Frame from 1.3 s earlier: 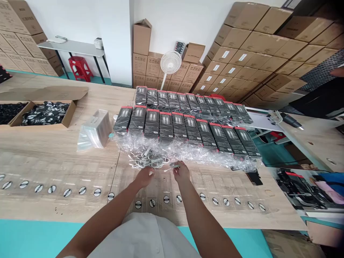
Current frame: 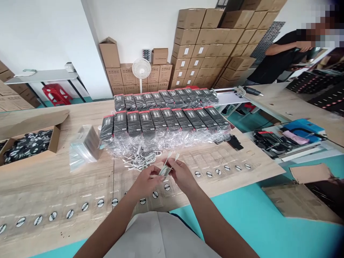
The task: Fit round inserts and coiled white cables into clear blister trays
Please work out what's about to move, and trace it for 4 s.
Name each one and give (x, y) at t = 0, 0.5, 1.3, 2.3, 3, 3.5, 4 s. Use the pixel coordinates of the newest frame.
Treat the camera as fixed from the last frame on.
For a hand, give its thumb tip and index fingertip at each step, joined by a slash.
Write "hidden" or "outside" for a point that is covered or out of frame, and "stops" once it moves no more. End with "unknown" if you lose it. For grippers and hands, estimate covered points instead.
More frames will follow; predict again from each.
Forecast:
coiled white cable: (166, 169) (187, 180) (254, 172) (254, 167) (277, 160) (260, 157) (257, 156)
left hand: (165, 176)/(163, 176) (179, 181)/(177, 192) (245, 170)/(253, 179) (269, 177)/(264, 179) (264, 156)/(248, 150) (264, 150)/(254, 151) (255, 145)/(248, 149)
right hand: (169, 158)/(163, 162) (197, 176)/(187, 170) (265, 171)/(257, 169) (256, 167)/(254, 166) (275, 158)/(270, 161) (257, 155)/(258, 161) (251, 156)/(248, 159)

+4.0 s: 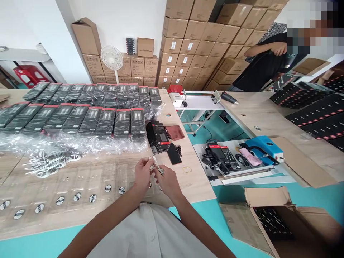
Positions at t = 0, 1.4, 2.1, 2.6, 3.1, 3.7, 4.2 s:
coiled white cable: (159, 170) (157, 172) (163, 179) (159, 178) (159, 180) (160, 188) (160, 186)
clear blister tray with round insert: (157, 176) (157, 177) (162, 180) (158, 179) (157, 182) (158, 188) (158, 186)
left hand: (155, 158)/(151, 161) (158, 159)/(156, 159) (162, 165)/(159, 160) (161, 169)/(155, 159) (164, 171)/(158, 160) (167, 182)/(166, 173) (163, 178)/(163, 172)
right hand: (155, 169)/(154, 172) (159, 168)/(160, 173) (169, 178)/(168, 170) (163, 183)/(163, 170) (160, 188)/(160, 175) (165, 176)/(163, 171) (163, 177)/(158, 174)

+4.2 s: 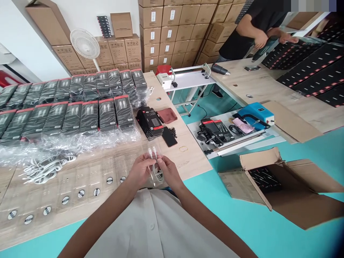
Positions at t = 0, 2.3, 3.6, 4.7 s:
coiled white cable: (156, 168) (161, 158) hidden (169, 161)
clear blister tray with round insert: (156, 170) (164, 158) hidden (170, 162)
coiled white cable: hidden (23, 171) (147, 164) (142, 161)
left hand: (157, 161)/(157, 155) (28, 167)/(29, 166) (140, 172)/(141, 167) (137, 159)/(135, 170)
right hand: (158, 160)/(154, 158) (163, 162)/(164, 160) (155, 152)/(155, 155) (148, 161)/(146, 167)

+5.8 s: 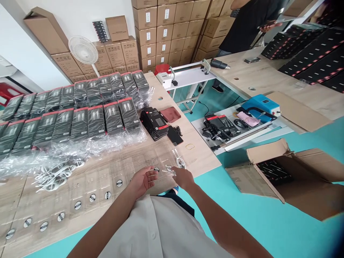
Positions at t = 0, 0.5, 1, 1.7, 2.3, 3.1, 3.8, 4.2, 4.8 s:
coiled white cable: (170, 171) (171, 176) (165, 168) (155, 168) (150, 170) (146, 165) (146, 168) (148, 170) (142, 172)
clear blister tray with round insert: (156, 167) (163, 165) (156, 169) (154, 171) (150, 173) (149, 168) (147, 171) (149, 172) (143, 174)
left hand: (151, 167)/(153, 167) (162, 156)/(157, 154) (151, 157)/(140, 146) (150, 157)/(147, 152) (149, 155)/(146, 158) (144, 153)/(142, 150) (146, 153)/(142, 156) (144, 152)/(142, 156) (141, 155)/(139, 158)
right hand: (175, 175)/(172, 170) (171, 177)/(171, 175) (164, 158)/(166, 165) (154, 160)/(158, 165) (150, 161)/(152, 170) (154, 157)/(154, 163) (153, 167)/(154, 167) (155, 179)/(159, 165) (147, 183)/(152, 178)

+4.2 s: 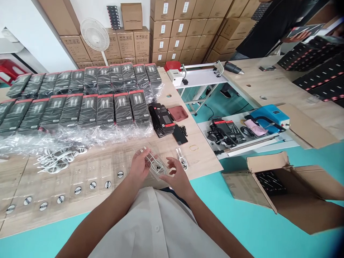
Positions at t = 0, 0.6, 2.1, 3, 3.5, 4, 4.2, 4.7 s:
coiled white cable: (183, 161) (183, 161) (183, 161) (178, 157) (178, 155) (181, 155) stops
coiled white cable: (156, 166) (149, 167) (161, 164) (169, 163) stops
clear blister tray with round insert: (156, 167) (150, 168) (161, 165) (169, 163) stops
left hand: (152, 147)/(149, 151) (148, 150)/(144, 153) (158, 157)/(157, 152) (124, 168)/(124, 165) (125, 167)/(125, 164) (126, 168)/(125, 165) (120, 166)/(120, 164) (66, 155)/(64, 151)
right hand: (160, 175)/(164, 162) (151, 178)/(156, 174) (160, 176)/(164, 155) (171, 171)/(174, 158) (174, 164)/(174, 157) (178, 162)/(176, 156) (178, 163)/(175, 157) (167, 165)/(166, 159)

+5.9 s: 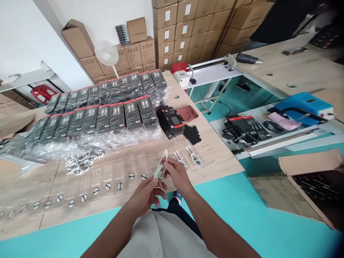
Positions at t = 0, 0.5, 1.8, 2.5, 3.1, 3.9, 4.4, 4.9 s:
coiled white cable: (160, 170) (153, 171) (180, 171) (171, 165) (160, 168) (157, 178) (150, 181) (147, 174)
clear blister tray with round insert: (167, 165) (167, 165) (167, 165) (167, 165) (159, 174) (156, 175) (154, 178) (153, 178)
left hand: (156, 176)/(160, 185) (143, 170)/(137, 182) (149, 176)/(153, 176) (154, 157)/(143, 142) (144, 161)/(146, 159) (142, 162)/(136, 149) (144, 161)/(142, 161) (142, 157)/(139, 161)
right hand: (163, 162)/(159, 162) (155, 167)/(156, 175) (178, 171)/(179, 168) (168, 165)/(171, 164) (156, 165)/(158, 167) (153, 166)/(155, 174) (147, 170)/(148, 179) (144, 168)/(148, 175)

